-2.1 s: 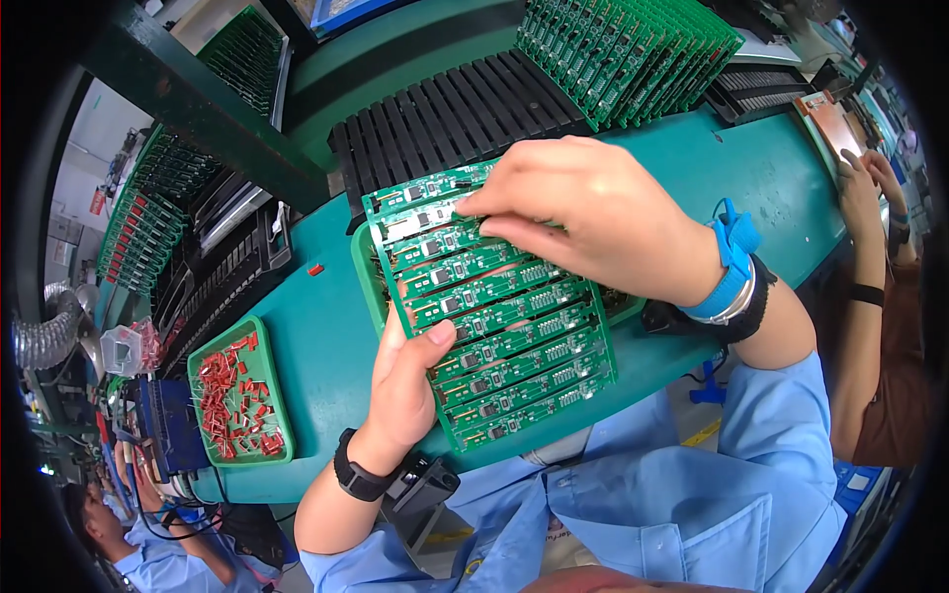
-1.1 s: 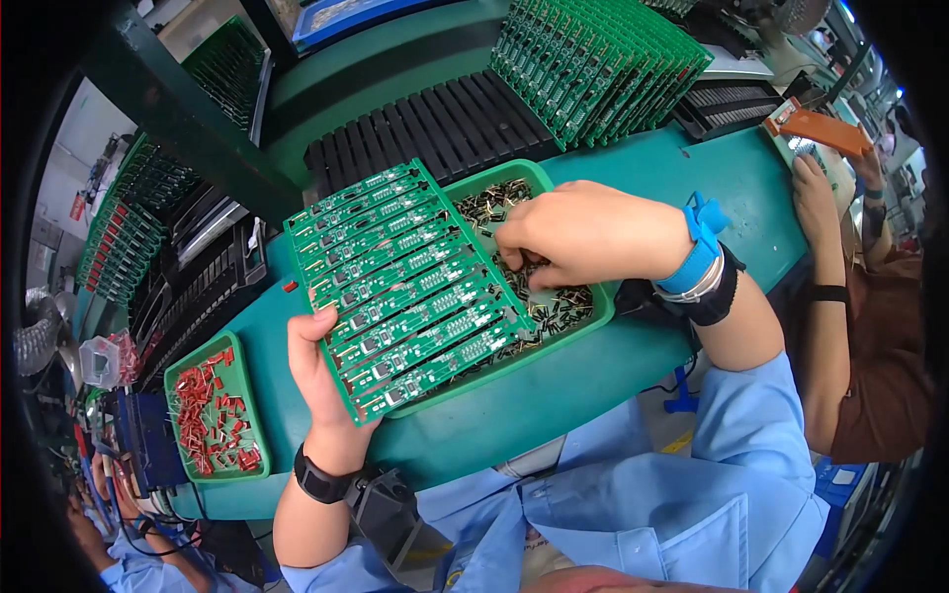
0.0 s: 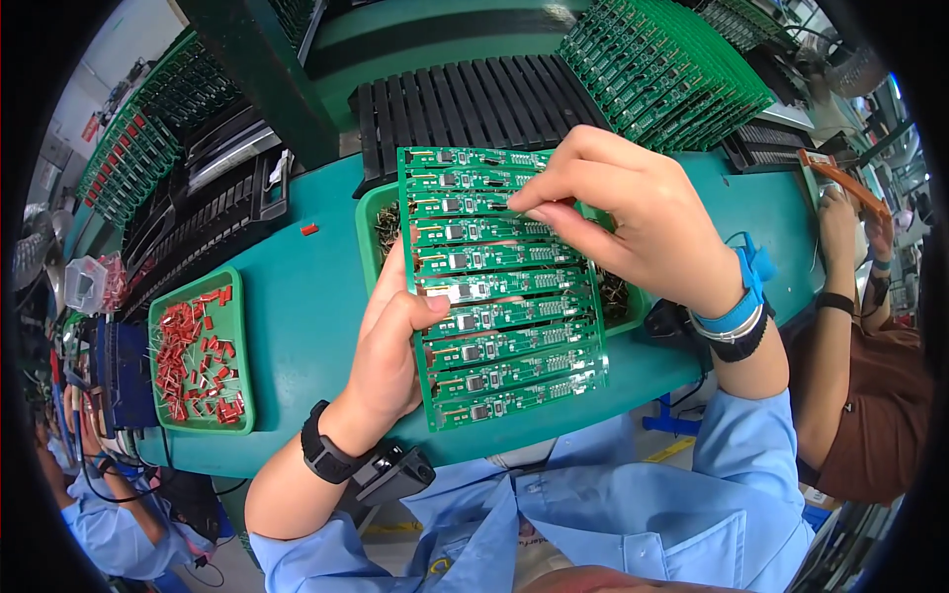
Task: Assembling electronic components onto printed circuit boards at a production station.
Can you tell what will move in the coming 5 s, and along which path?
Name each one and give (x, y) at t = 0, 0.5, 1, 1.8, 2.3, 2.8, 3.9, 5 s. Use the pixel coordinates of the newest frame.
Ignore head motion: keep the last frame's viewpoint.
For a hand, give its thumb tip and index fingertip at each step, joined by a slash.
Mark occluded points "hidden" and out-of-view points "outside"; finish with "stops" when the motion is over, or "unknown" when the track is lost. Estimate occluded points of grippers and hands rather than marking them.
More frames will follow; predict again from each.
green circuit board panel: (504, 289) (502, 289) (503, 288) (500, 273) (504, 281) (418, 224) (466, 257) hidden
small black leaded components: (520, 215) (511, 217) (508, 228) (507, 225) (505, 233) hidden hidden hidden
left hand: (441, 302)/(453, 214) (445, 312)/(453, 216) (453, 321)/(458, 217) (450, 302)/(458, 219) (444, 307)/(458, 224) (319, 252)/(363, 200) (374, 258)/(405, 218) unknown
right hand: (552, 212)/(529, 200) (529, 229)/(509, 211) (530, 231)/(523, 218) (531, 227)/(528, 206) (530, 242)/(527, 219) (584, 251)/(568, 223) (554, 194)/(538, 177) (526, 247)/(520, 233)

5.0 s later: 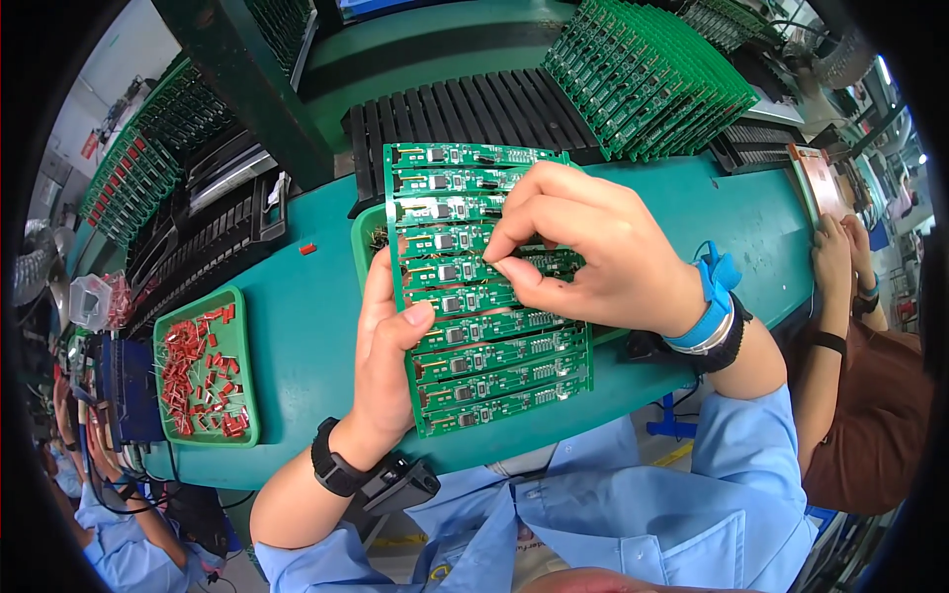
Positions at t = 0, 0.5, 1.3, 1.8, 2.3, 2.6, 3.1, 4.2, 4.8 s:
green circuit board panel: hidden (487, 288) (488, 279) (431, 260) (411, 236) (403, 222) (417, 244) (462, 285) (478, 290)
small black leaded components: hidden hidden hidden hidden hidden hidden (535, 233) (495, 267) (477, 284)
right hand: (514, 259)/(507, 246) (509, 264)/(504, 245) (508, 256)/(517, 242) (734, 28)/(733, 94) (580, 284)/(578, 261) (569, 272)/(567, 256) (555, 238)/(541, 227) (512, 273)/(490, 248) (504, 284)/(495, 274)

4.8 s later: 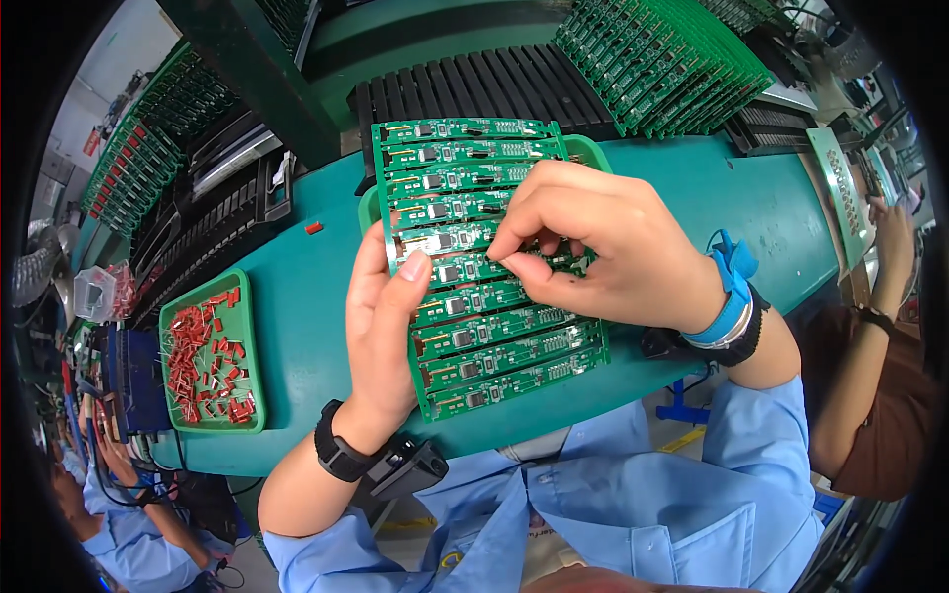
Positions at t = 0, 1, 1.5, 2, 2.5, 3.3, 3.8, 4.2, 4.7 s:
green circuit board panel: (492, 267) (486, 252) (478, 245) (470, 239) (424, 198) (436, 218) (419, 213) (387, 211) (380, 205)
right hand: (518, 261)/(510, 250) (518, 256)/(514, 233) (518, 258)/(518, 240) (533, 223)/(526, 206) (577, 259)/(576, 238) (565, 190)/(552, 171) (582, 263)/(580, 244) (549, 269)/(541, 245) (553, 264)/(559, 250)

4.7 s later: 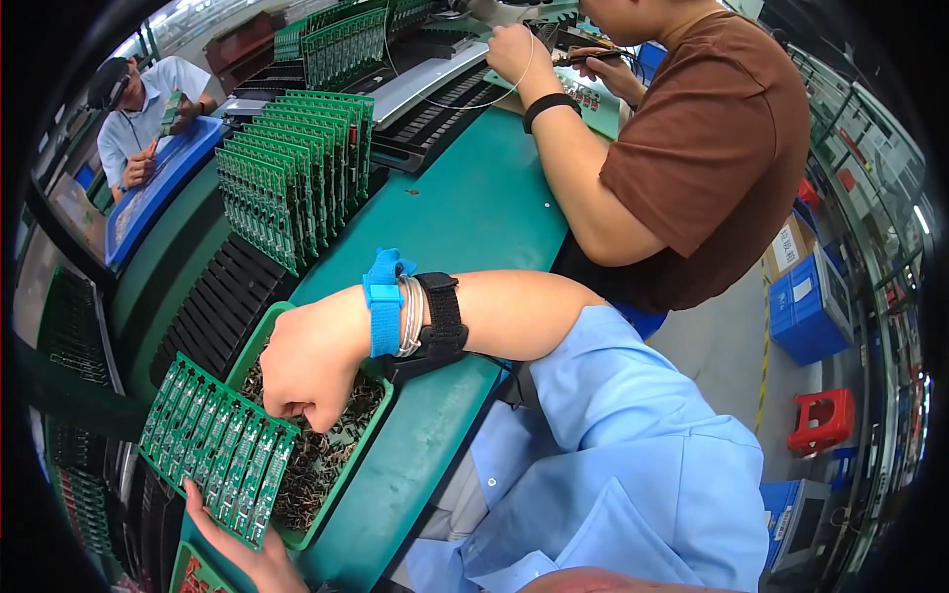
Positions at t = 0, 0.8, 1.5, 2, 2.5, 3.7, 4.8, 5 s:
green circuit board panel: (216, 448) (256, 443) (255, 449) hidden hidden (249, 450) (188, 436) (190, 437)
left hand: (189, 491)/(194, 461) (227, 466)/(228, 441) (237, 469)/(226, 436) unknown
right hand: (319, 414)/(318, 400) (277, 417)/(265, 417) (283, 443)/(249, 451) (286, 432)/(264, 434) (290, 431)/(270, 435) (287, 437)/(267, 436) (307, 340)/(285, 334) (339, 366)/(310, 360)

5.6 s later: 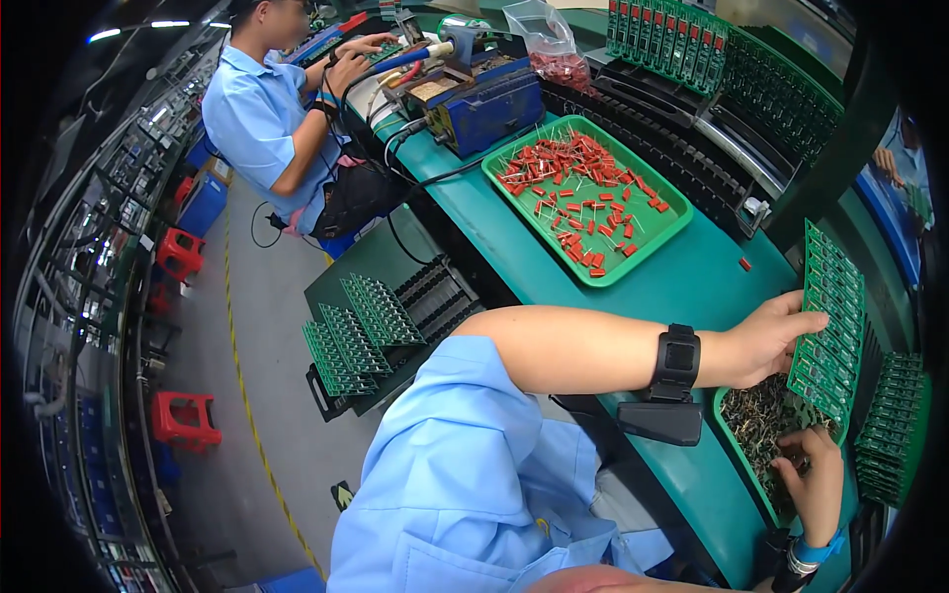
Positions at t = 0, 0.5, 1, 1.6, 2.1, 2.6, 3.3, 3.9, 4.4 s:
green circuit board panel: (829, 322) (823, 321) (822, 339) (812, 370) (813, 379) (812, 379) (810, 380) (826, 388) (809, 411)
left hand: (822, 314)/(832, 309) (815, 309)/(825, 308) (811, 328)/(817, 324) (809, 353)/(816, 349) (807, 367)/(813, 357) unknown
right hand: (782, 464)/(793, 447) (818, 448)/(823, 446) (846, 428)/(847, 418) (807, 435)/(818, 424) (804, 430)/(815, 422) (801, 435)/(811, 424) (800, 431)/(813, 420) (813, 433)/(824, 426) (792, 459)/(802, 452)

